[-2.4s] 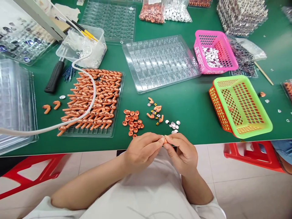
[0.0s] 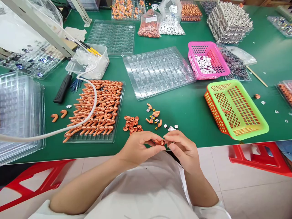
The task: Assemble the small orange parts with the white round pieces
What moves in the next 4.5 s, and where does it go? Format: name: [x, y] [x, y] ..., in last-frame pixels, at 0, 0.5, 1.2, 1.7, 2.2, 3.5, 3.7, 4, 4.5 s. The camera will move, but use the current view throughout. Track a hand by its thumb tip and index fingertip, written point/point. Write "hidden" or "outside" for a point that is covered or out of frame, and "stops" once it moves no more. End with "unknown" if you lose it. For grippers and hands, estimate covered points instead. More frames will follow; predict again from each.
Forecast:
orange earbud shell with cap: [161, 143] [164, 147] [165, 145] [164, 146] [161, 144] [160, 149] [160, 148] [160, 149] [161, 151]
left hand: [164, 147]/[164, 144] [162, 149]/[165, 145] [163, 149]/[168, 145] [165, 148]/[164, 147] [161, 144]/[159, 144] [165, 159]/[166, 141] [166, 157]/[166, 141] [165, 154]/[164, 141] [162, 153]/[164, 147]
right hand: [170, 146]/[165, 140] [164, 147]/[164, 146] [167, 147]/[166, 145] [166, 150]/[163, 147] [160, 150]/[159, 134] [163, 155]/[159, 145] stops

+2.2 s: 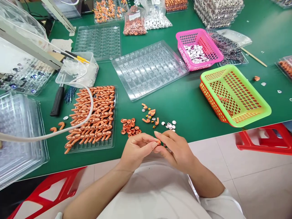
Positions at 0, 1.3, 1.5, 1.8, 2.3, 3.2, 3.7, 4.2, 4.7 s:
orange earbud shell with cap: [158, 142] [158, 147] [158, 146] [158, 147] [159, 149] [158, 147] [160, 145] [160, 148] [159, 151]
left hand: [158, 143]/[156, 143] [164, 157]/[163, 139] [164, 155]/[163, 139] [164, 152]/[162, 139] [160, 151]/[162, 145] [158, 148]/[160, 148] [159, 146]/[159, 139] [165, 153]/[163, 139] [164, 156]/[162, 144]
right hand: [158, 148]/[155, 133] [162, 153]/[156, 144] [162, 153]/[156, 144] [162, 150]/[155, 142] [163, 151]/[154, 144] [158, 153]/[152, 139] [163, 149]/[156, 139] [164, 151]/[157, 143] [164, 154]/[155, 148]

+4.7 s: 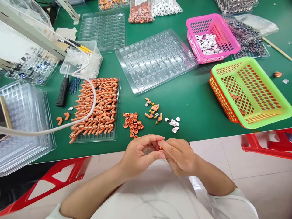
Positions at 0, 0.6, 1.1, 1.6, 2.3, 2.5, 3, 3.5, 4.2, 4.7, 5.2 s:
orange earbud shell with cap: [161, 148] [160, 135] [108, 135] [66, 144] [67, 139] [72, 139] stops
orange earbud shell with wired speaker and battery: [160, 117] [160, 117] [160, 117] [160, 117] [160, 117] [160, 117] [160, 117] [160, 117] [160, 119] [157, 142] [164, 138]
white backing ring: hidden hidden hidden hidden hidden hidden hidden hidden hidden [153, 137] [160, 137]
left hand: [165, 153]/[165, 141] [160, 141]/[160, 139] [115, 137]/[117, 135] [74, 144]/[77, 142] [75, 140]/[78, 140] [76, 139]/[78, 141] [96, 138]/[96, 135] [145, 138]/[150, 136] [142, 137]/[146, 133] [152, 138]/[154, 138] [156, 139]/[161, 138]
right hand: [166, 151]/[157, 145] [163, 136]/[161, 135] [169, 141]/[165, 138] [171, 134]/[169, 131] [168, 136]/[166, 133] [169, 136]/[166, 135] [172, 136]/[165, 133] [189, 126]/[184, 123] [162, 120]/[160, 121] [160, 143]/[155, 141] [162, 141]/[159, 137]

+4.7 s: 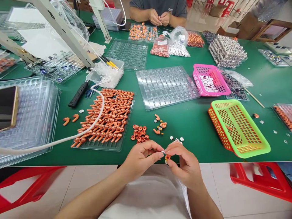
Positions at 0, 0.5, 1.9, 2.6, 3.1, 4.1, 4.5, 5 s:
orange earbud shell with wired speaker and battery: [168, 158] [174, 155] hidden [180, 171] [181, 177] [192, 177] [186, 173] [188, 173]
white backing ring: [164, 153] [170, 153] [166, 162] [168, 161] [154, 115] hidden hidden hidden
left hand: [163, 154]/[164, 154] [167, 155]/[172, 155] [163, 159]/[163, 164] [165, 161]/[164, 163] [150, 115]/[150, 119] [115, 95]/[119, 93] [171, 140]/[176, 136] [169, 142]/[171, 142]
right hand: [169, 160]/[167, 157] [170, 159]/[170, 154] [172, 162]/[171, 168] [175, 165]/[172, 170] [174, 173]/[174, 177] [185, 178]/[187, 180] [179, 175]/[181, 177] [183, 176]/[184, 178]

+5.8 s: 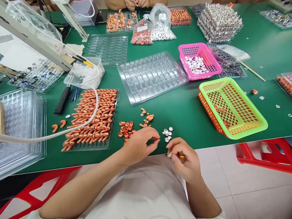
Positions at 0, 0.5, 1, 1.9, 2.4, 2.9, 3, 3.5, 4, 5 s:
orange earbud shell with wired speaker and battery: [180, 157] [169, 154] [157, 155] [160, 147] [159, 147] [154, 145] [154, 145] [153, 146] [151, 144] [150, 156]
white round piece: hidden [155, 141] [148, 141] [153, 146] [152, 147] hidden hidden hidden hidden hidden
left hand: [157, 139]/[159, 141] [153, 143]/[155, 140] [148, 144]/[151, 139] [150, 147]/[154, 145] [150, 148]/[154, 147] [148, 147]/[149, 146] [149, 147]/[149, 146] [151, 146]/[149, 146] [147, 145]/[148, 146] [150, 160]/[147, 154]
right hand: [173, 155]/[173, 159] [162, 153]/[161, 156] [154, 154]/[151, 157] [156, 147]/[157, 151] [155, 148]/[157, 152] [152, 150]/[151, 142] [154, 150]/[152, 141] [155, 149]/[151, 145] [153, 148]/[150, 143] [154, 158]/[150, 161]

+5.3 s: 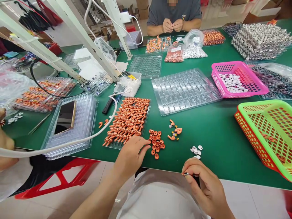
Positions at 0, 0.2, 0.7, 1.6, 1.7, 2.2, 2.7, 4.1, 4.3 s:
orange earbud shell with wired speaker and battery: [185, 174] [182, 174] [183, 175] [185, 167] [185, 167] [193, 163] [193, 163] stops
round orange earbud cap: [149, 142] [150, 142] [151, 141] [180, 156] [180, 157] [185, 159] [184, 159] stops
left hand: [149, 146]/[151, 145] [147, 142]/[149, 144] [149, 144]/[152, 145] [181, 159]/[185, 156] [181, 159]/[185, 158] [185, 162]/[191, 159] [184, 163]/[191, 159] [183, 162]/[185, 157] [183, 164]/[186, 158]
right hand: [190, 176]/[188, 180] [187, 175]/[184, 178] [188, 177]/[186, 179] [189, 171]/[185, 169] [190, 171]/[187, 169] [191, 164]/[191, 167] [192, 163]/[190, 167] [189, 161]/[189, 165] [189, 162]/[191, 167]

